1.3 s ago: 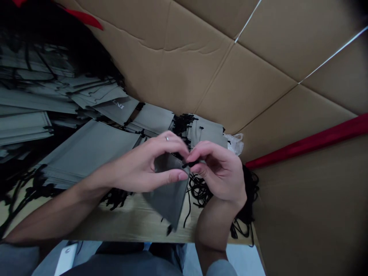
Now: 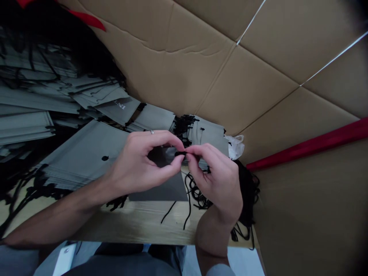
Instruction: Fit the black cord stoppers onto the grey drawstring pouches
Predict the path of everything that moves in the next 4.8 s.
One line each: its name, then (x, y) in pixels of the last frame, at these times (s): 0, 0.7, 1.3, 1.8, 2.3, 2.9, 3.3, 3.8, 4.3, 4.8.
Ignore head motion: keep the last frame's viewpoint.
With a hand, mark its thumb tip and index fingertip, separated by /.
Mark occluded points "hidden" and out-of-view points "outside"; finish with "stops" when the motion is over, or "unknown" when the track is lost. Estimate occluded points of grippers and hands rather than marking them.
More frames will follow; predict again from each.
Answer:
grey drawstring pouch: (161, 182) (163, 190) (150, 208) (153, 216) (148, 200) (165, 180) (165, 177) (156, 195) (166, 225) (161, 194)
left hand: (181, 155)/(183, 153) (183, 159)/(178, 165) (181, 168)/(169, 182) (178, 168)/(174, 183) (178, 160)/(173, 166) (174, 149)/(172, 149) (178, 147)/(173, 145) (179, 156)/(166, 168) (182, 189)/(152, 194) (175, 156)/(155, 171)
right hand: (189, 154)/(183, 155) (193, 154)/(190, 150) (184, 170)/(185, 169) (184, 174)/(182, 160) (190, 156)/(179, 154) (174, 154)/(168, 149) (184, 145)/(176, 144) (188, 159)/(188, 153) (194, 184)/(196, 174) (198, 160)/(189, 154)

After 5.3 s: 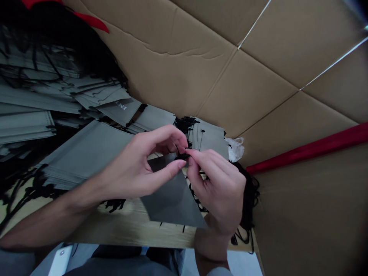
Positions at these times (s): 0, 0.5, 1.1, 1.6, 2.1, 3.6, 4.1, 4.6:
grey drawstring pouch: (171, 195) (162, 191) (162, 190) (148, 196) (137, 215) (151, 203) (159, 206) (185, 173)
left hand: (182, 160)/(184, 154) (172, 152)/(170, 150) (180, 157)/(175, 165) (179, 149)/(162, 165) (172, 127)/(161, 168) (166, 122)/(156, 159) (173, 120)/(162, 158) (177, 155)/(169, 165)
right hand: (194, 158)/(183, 158) (169, 153)/(167, 150) (191, 159)/(189, 145) (177, 163)/(178, 171) (163, 173)/(168, 198) (182, 153)/(172, 149) (178, 158)/(177, 160) (214, 152)/(214, 140)

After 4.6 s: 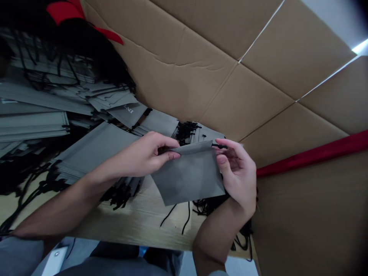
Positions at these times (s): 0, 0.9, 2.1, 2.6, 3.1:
grey drawstring pouch: (189, 173) (160, 221) (182, 189) (163, 183) (126, 156)
left hand: (181, 157)/(173, 166) (139, 216)/(130, 227) (113, 174)/(118, 175) (117, 173)/(122, 170) (102, 185)/(103, 186)
right hand: (215, 155)/(216, 144) (174, 182)/(172, 177) (200, 152)/(197, 152) (180, 150)/(179, 153) (121, 113)/(125, 121)

